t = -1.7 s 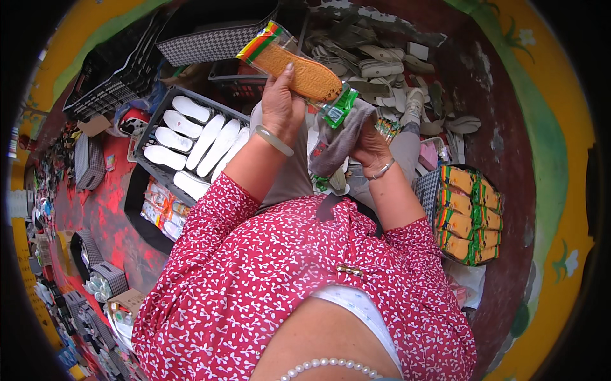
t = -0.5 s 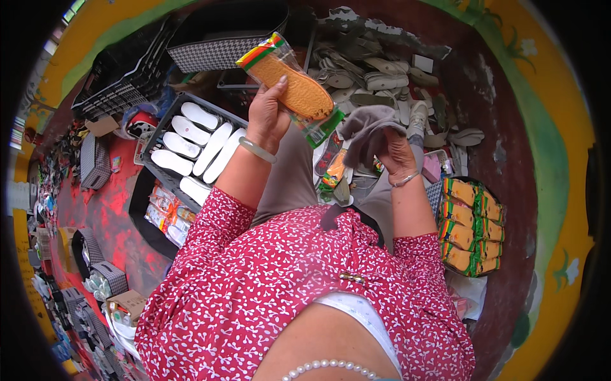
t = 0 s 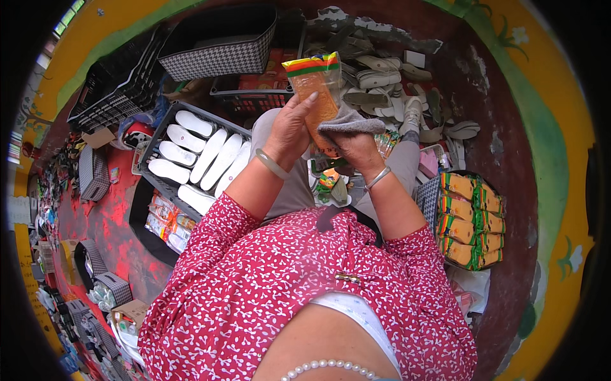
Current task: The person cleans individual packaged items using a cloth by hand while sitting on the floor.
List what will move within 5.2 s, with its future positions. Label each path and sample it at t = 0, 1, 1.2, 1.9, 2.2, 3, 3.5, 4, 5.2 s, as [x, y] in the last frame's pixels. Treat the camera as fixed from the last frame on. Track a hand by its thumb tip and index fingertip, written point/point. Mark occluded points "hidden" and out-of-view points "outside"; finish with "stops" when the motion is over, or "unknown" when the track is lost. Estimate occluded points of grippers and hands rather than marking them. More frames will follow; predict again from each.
gray cloth: [351, 122] [385, 108] [395, 112] [378, 140] [385, 143] [406, 151] [348, 147] [349, 155] [349, 182]
packaged orange insoles with striped top: [317, 103] [347, 140] [349, 142] [355, 148] [357, 166] [453, 143] [492, 249] [490, 247] [486, 246]
left hand: [315, 96]/[323, 87] [347, 128]/[355, 124] [351, 130]/[358, 126] [345, 132]/[354, 129] [351, 143]/[360, 148] [388, 153]/[406, 134] [338, 131]/[345, 134] [338, 137]/[346, 140] [337, 163]/[347, 167]
right hand: [324, 132]/[325, 125] [374, 101]/[369, 93] [379, 100]/[372, 95] [350, 150]/[351, 142] [355, 170]/[351, 168] [437, 174]/[439, 165] [490, 255]/[491, 254] [484, 249]/[485, 257] [341, 186]/[341, 173]

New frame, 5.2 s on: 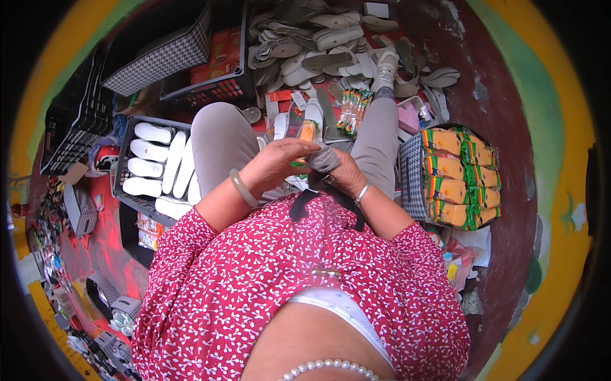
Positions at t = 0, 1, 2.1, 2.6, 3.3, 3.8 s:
gray cloth: [323, 159] [314, 159] [298, 153] [279, 156] stops
packaged orange insoles with cartoon label: [307, 133] [304, 153] [234, 156] [246, 163] stops
left hand: [303, 144]/[316, 145] [248, 107]/[254, 99] [222, 123]/[232, 116] [232, 132]/[242, 124] [217, 116]/[229, 118] [240, 130]/[252, 122]
right hand: [316, 164]/[313, 150] [309, 144]/[317, 147] [282, 118]/[271, 105] [266, 123]/[265, 120] [264, 123]/[268, 129] [272, 116]/[273, 124]

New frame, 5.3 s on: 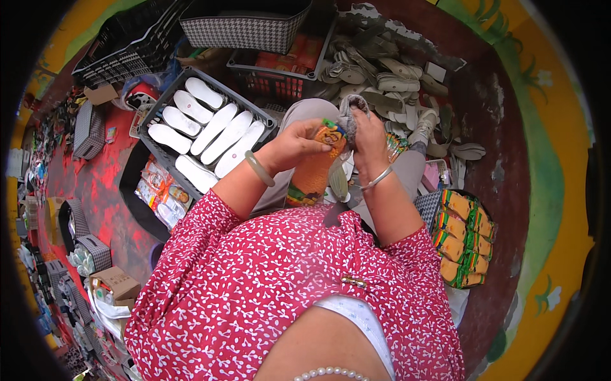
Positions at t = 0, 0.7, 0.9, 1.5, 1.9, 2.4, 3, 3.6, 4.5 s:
gray cloth: [351, 112] [331, 130] [338, 129] [336, 139] [345, 148] [344, 149] [358, 158] [376, 111] [353, 153]
left hand: [331, 146]/[342, 131] [328, 135]/[333, 117] [331, 136]/[333, 119] [323, 113]/[332, 125] [333, 122]/[343, 133] [321, 123]/[329, 134] [324, 126]/[330, 141] [323, 119]/[330, 130] [323, 119]/[330, 132]
right hand: [354, 108]/[348, 110] [328, 134]/[326, 111] [336, 135]/[333, 112] [337, 146]/[335, 115] [351, 154]/[336, 114] [350, 160]/[336, 123] [361, 163]/[351, 141] [380, 114]/[367, 97] [357, 155]/[347, 147]

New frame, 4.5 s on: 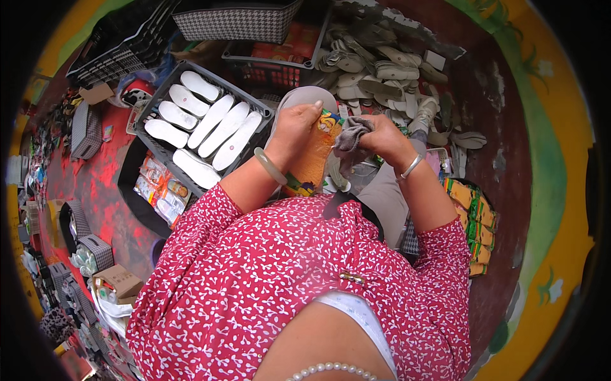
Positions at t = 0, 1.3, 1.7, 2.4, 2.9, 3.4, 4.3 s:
gray cloth: [350, 139] [350, 92] [347, 81] [298, 126] [337, 146] [321, 76] [357, 96]
packaged orange insoles with cartoon label: [313, 154] [312, 152] [308, 138] [299, 100] [279, 89] [308, 105] [303, 107]
left hand: [318, 105]/[326, 118] [316, 135]/[328, 124] [305, 118]/[319, 114] [285, 85]/[303, 79] [256, 69]/[276, 60] [300, 84]/[314, 70] [297, 91]/[315, 76]
right hand: [355, 141]/[344, 133] [354, 83]/[345, 79] [358, 90]/[361, 74] [320, 143]/[302, 132] [357, 143]/[342, 133] [330, 92]/[327, 61] [375, 78]/[368, 73]

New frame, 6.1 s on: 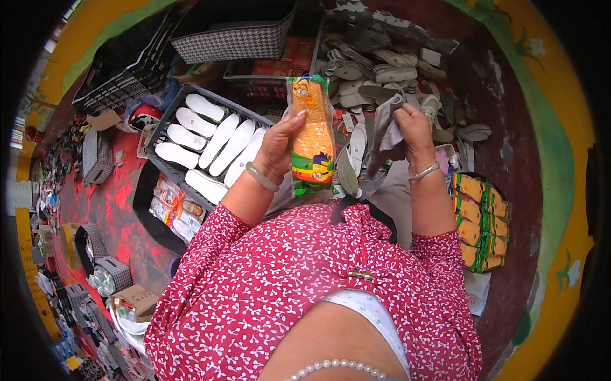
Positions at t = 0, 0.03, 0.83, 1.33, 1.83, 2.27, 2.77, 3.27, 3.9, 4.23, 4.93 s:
gray cloth: [386, 131] [386, 134] [371, 133] [433, 127] [401, 136] [393, 137] [399, 139] [398, 137] [405, 134] [405, 135] [386, 141]
packaged orange insoles with cartoon label: [311, 133] [313, 134] [331, 134] [337, 134] [348, 132] [354, 146] [355, 147] [354, 148] [357, 149] [345, 141] [350, 137]
left hand: [305, 113]/[324, 103] [305, 114]/[324, 104] [323, 112]/[339, 105] [330, 111]/[347, 106] [346, 114]/[356, 103] [366, 120]/[368, 114] [359, 106]/[365, 104] [364, 105]/[368, 107] [363, 105]/[366, 112] [340, 85]/[345, 91] [347, 88]/[350, 95]
right hand: [392, 111]/[386, 112] [392, 114]/[387, 117] [384, 122]/[372, 115] [447, 118]/[436, 96] [370, 134]/[376, 105] [374, 121]/[375, 104] [382, 121]/[388, 102] [382, 119]/[387, 102] [386, 114]/[397, 92] [419, 119]/[396, 99] [375, 119]/[375, 111]

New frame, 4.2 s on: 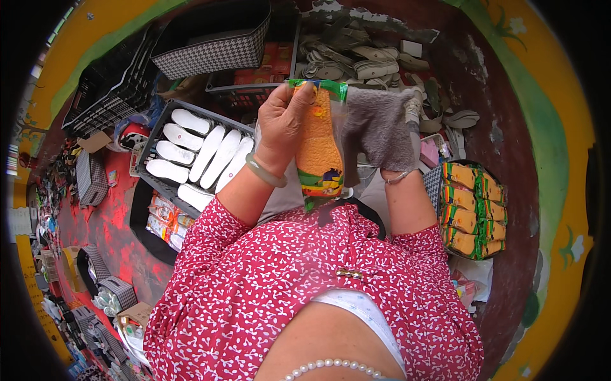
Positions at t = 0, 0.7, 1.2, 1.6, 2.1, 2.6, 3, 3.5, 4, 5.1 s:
gray cloth: [380, 129] [364, 137] [354, 137] [342, 146] [336, 154] [338, 158] [382, 147] [385, 149] [388, 139] [386, 133]
packaged orange insoles with cartoon label: [320, 143] [327, 137] [295, 122] [303, 125] [287, 108] [279, 114] [325, 146] [321, 174] [301, 133] [343, 145]
left hand: [307, 88]/[314, 93] [316, 90]/[321, 97] [264, 73]/[274, 73] [277, 77]/[286, 80] [249, 71]/[258, 74] [239, 77]/[248, 79] [318, 156]/[336, 101] [330, 183]/[330, 170] [311, 114]/[316, 106] [355, 130]/[362, 119]
right hand: [392, 110]/[366, 94] [351, 116]/[350, 108] [333, 132]/[329, 112] [329, 138]/[325, 124] [305, 154]/[300, 139] [311, 159]/[305, 142] [362, 155]/[340, 147] [361, 162]/[353, 159] [370, 124]/[366, 111] [367, 115]/[372, 102]

